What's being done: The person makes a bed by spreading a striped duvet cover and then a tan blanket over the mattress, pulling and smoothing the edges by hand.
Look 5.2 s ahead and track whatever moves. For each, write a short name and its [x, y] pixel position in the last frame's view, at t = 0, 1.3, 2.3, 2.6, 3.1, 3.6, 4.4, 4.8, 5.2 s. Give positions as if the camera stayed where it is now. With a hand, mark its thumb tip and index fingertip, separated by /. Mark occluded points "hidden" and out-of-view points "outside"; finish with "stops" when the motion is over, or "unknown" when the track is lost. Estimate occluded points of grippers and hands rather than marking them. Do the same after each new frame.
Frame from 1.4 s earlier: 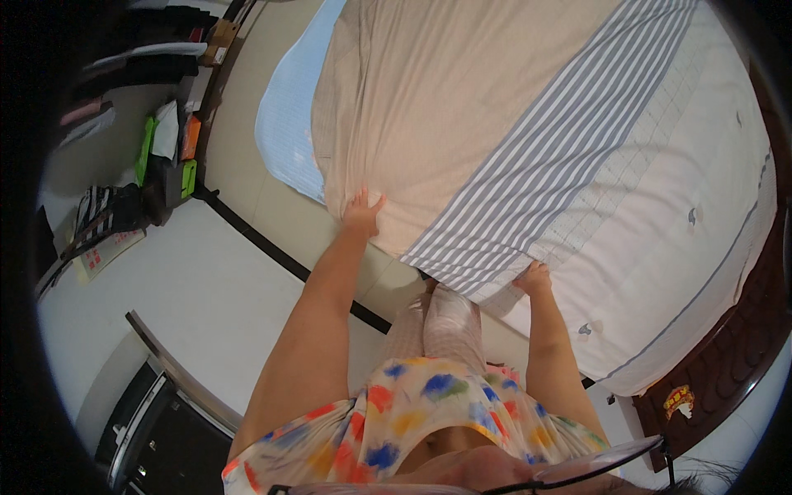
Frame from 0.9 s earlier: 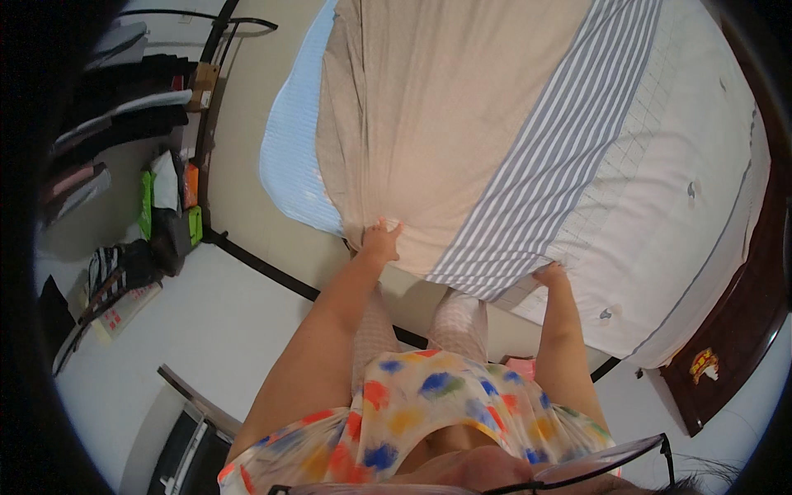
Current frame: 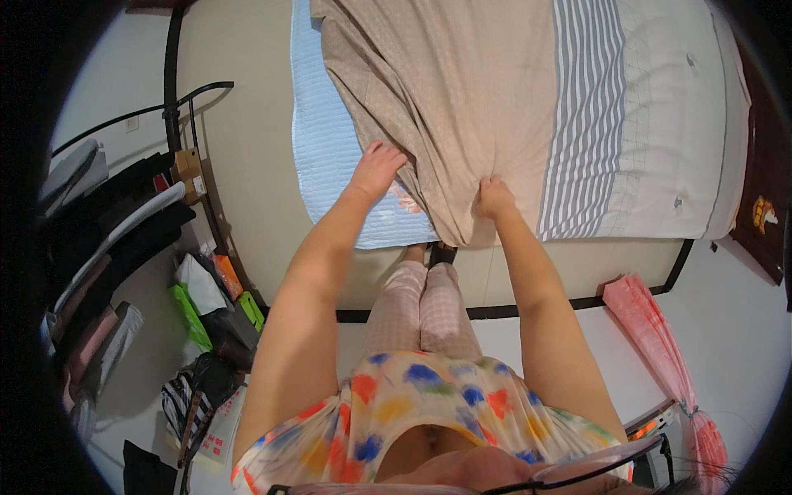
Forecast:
tan and white striped duvet cover: [532, 105] [489, 94] [460, 142] [461, 146] [457, 152] [458, 141] [488, 48] [484, 22] [499, 3]
left hand: [391, 172]/[401, 165] [337, 226]/[334, 213] [325, 241]/[325, 237] [320, 249]/[322, 244] [310, 218]/[316, 214] [281, 200]/[284, 197] [269, 147]/[280, 139] [240, 90]/[253, 79] [255, 50]/[274, 39]
right hand: [482, 197]/[485, 186] [476, 202]/[485, 186] [339, 248]/[350, 238] [368, 261]/[370, 251] [367, 293]/[365, 288] [345, 275]/[342, 267] [340, 140]/[358, 121] [340, 112]/[378, 98] [337, 121]/[374, 105]

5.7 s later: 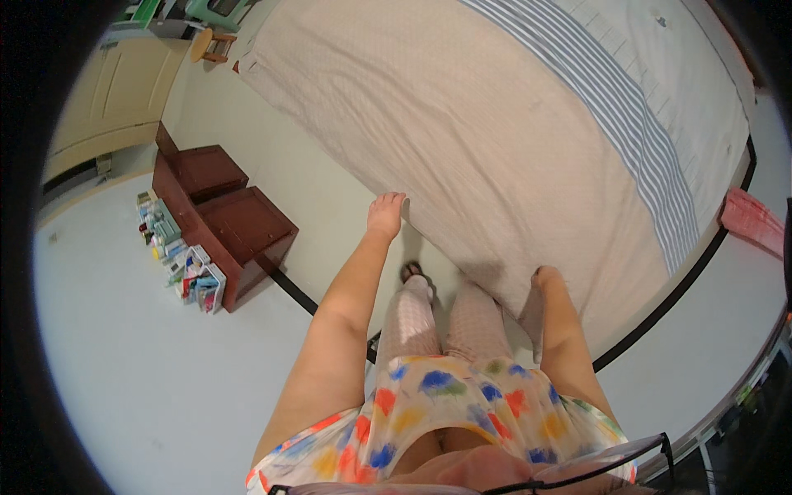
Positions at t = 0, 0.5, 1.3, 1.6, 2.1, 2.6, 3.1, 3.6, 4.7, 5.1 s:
tan and white striped duvet cover: [520, 124] [478, 115] [468, 130] [471, 128] [476, 132] [468, 111] [428, 80] [417, 79] [444, 49] [441, 28]
left hand: [396, 211]/[403, 198] [368, 175]/[378, 169] [378, 204]/[393, 190] [383, 180]/[394, 176] [361, 185]/[369, 183] [332, 177]/[338, 175] [283, 117]/[295, 102] [286, 104]/[287, 103] [265, 103]/[284, 85] [270, 107]/[289, 90]
right hand: [530, 281]/[536, 276] [426, 232]/[432, 226] [416, 222]/[420, 221] [408, 222]/[417, 221] [423, 242]/[423, 235] [416, 222]/[417, 216] [401, 166]/[409, 158] [405, 181]/[416, 169] [410, 193]/[427, 183] [375, 151]/[387, 154]

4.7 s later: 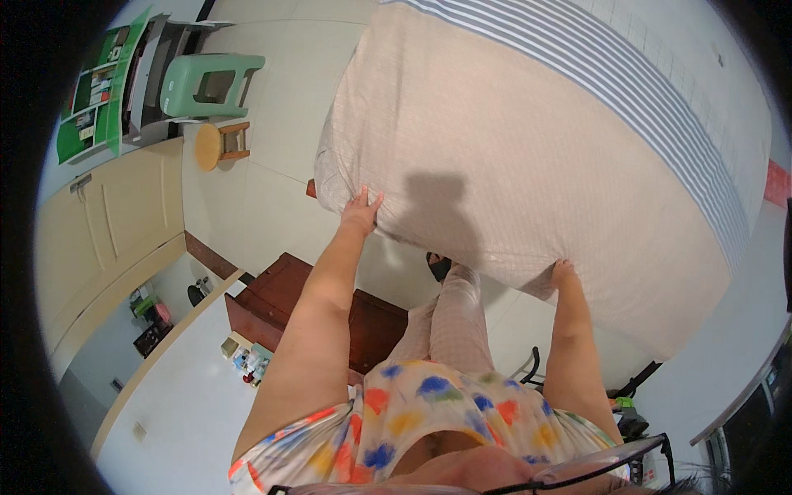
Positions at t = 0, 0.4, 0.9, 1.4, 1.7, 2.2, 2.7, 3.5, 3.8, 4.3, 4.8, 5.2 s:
tan and white striped duvet cover: [551, 130] [546, 107] [524, 98] [518, 120] [501, 110] [499, 99] [481, 77] [535, 82] [529, 63] [518, 77] [520, 85] [505, 75]
light blue quilted mattress pad: hidden hidden hidden hidden hidden [346, 184] [334, 169] [317, 174] stops
left hand: [361, 228]/[375, 199] [370, 231]/[384, 204] [367, 217]/[381, 211] [337, 181]/[331, 169] [336, 176]/[334, 168] [348, 186]/[340, 168] [323, 143]/[323, 146] [347, 139]/[348, 133] [328, 147]/[332, 142] [304, 111]/[308, 105] [343, 73]/[363, 60] [350, 58]/[375, 57]
right hand: [544, 277]/[553, 262] [516, 257]/[522, 252] [389, 222]/[406, 204] [389, 217]/[411, 201] [371, 217]/[389, 201] [404, 199]/[398, 195] [358, 198]/[360, 220] [344, 194]/[350, 184] [347, 146]/[374, 141] [349, 141]/[385, 147] [344, 148]/[365, 156] [342, 147]/[347, 150]

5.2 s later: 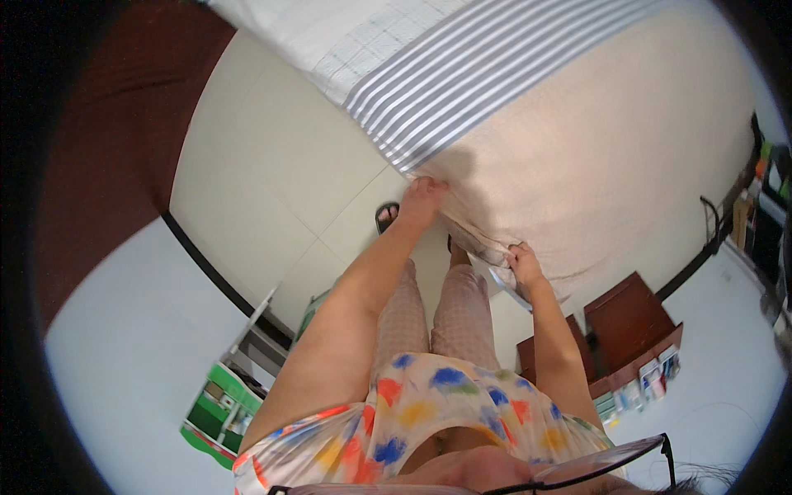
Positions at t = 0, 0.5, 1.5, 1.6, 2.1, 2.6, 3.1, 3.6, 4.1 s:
tan and white striped duvet cover: [520, 87] [456, 87] [461, 83] [466, 81] [472, 95] [472, 87] [456, 93] [441, 58] [420, 45]
light blue quilted mattress pad: [510, 288] [510, 288] [544, 295] [547, 295] [522, 285] stops
left hand: [432, 210]/[445, 189] [427, 201]/[438, 190] [394, 179]/[401, 166] [399, 176]/[414, 159] [418, 153]/[428, 140] [412, 164]/[423, 150] [386, 201]/[395, 192] [343, 150]/[349, 150] [302, 145]/[305, 147]
right hand: [506, 258]/[509, 255] [527, 253]/[531, 253] [501, 270]/[511, 267] [514, 278]/[529, 275] [531, 275]/[531, 271] [531, 293]/[529, 288] [528, 288]/[529, 284] [422, 211]/[420, 207] [427, 218]/[426, 215]

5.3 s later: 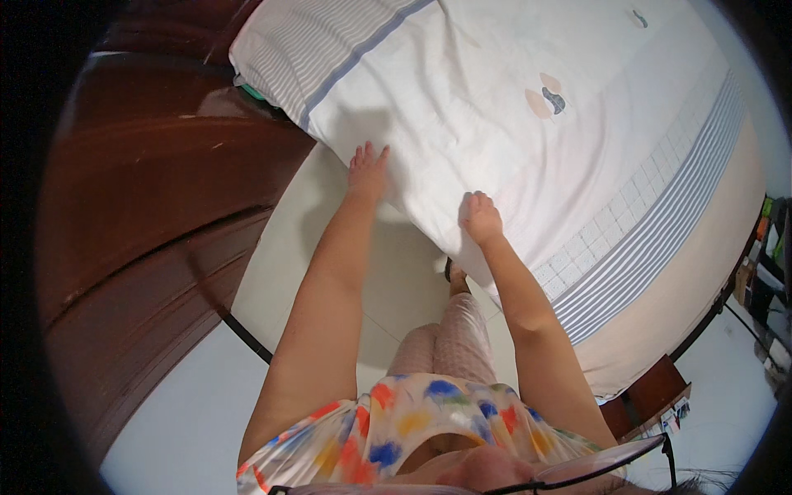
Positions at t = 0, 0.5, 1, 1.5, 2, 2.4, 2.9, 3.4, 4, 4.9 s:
tan and white striped duvet cover: [544, 136] [519, 112] [479, 97] [473, 99] [471, 99] [470, 100] [472, 69] [478, 46] [450, 10] outside
left hand: [381, 176]/[389, 149] [374, 190]/[391, 165] [324, 129]/[336, 128] [308, 107]/[313, 106] [295, 104]/[302, 107] [289, 115]/[291, 118] [303, 103]/[323, 80] [306, 106]/[329, 88] [294, 60]/[301, 60] [245, 68]/[250, 71]
right hand: [468, 221]/[474, 201] [458, 225]/[469, 205] [473, 213]/[480, 209] [438, 211]/[450, 201] [375, 182]/[379, 174] [363, 185]/[366, 179] [370, 125]/[380, 117] [382, 84]/[396, 67] [391, 94]/[409, 77] [390, 96]/[408, 79]

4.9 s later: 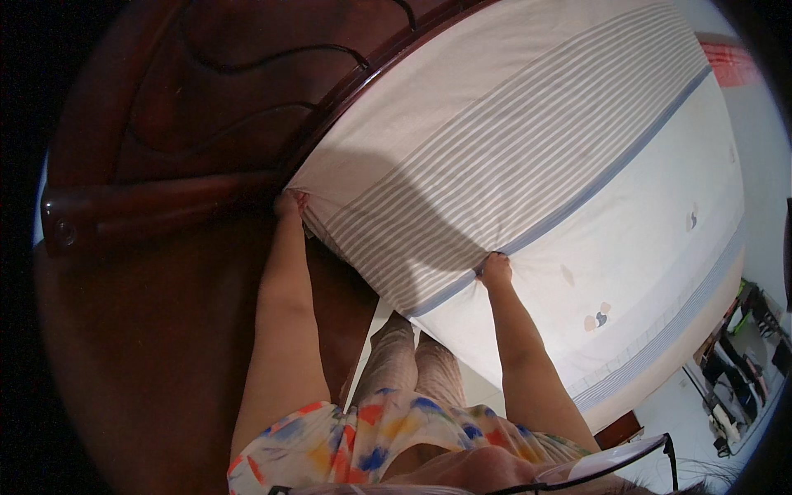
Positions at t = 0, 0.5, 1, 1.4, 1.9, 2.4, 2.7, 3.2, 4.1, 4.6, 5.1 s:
tan and white striped duvet cover: [575, 204] [572, 222] [560, 230] [612, 242] [612, 242] [612, 242] [612, 242] [612, 242] [612, 242] [612, 242] [611, 391]
light blue quilted mattress pad: [573, 445] [573, 445] [573, 445] [573, 445] [573, 445] [573, 445] [573, 445] [573, 445] [573, 445] [573, 445] [562, 429]
left hand: [299, 188]/[304, 190] [318, 183]/[300, 189] [440, 289]/[438, 251] [420, 297]/[419, 257] [422, 279]/[426, 246] [490, 409]/[498, 401] [515, 427]/[525, 422] [509, 474]/[511, 471] [553, 455]/[553, 452] [564, 439]/[565, 435] [545, 442]/[549, 437]
right hand: [480, 279]/[497, 261] [483, 277]/[500, 259] [477, 270]/[492, 253] [483, 327]/[495, 311] [477, 368]/[494, 357] [498, 448]/[513, 449] [493, 477]/[502, 478] [457, 492]/[461, 491] [532, 481]/[534, 478] [558, 447]/[559, 444] [566, 423]/[563, 423]

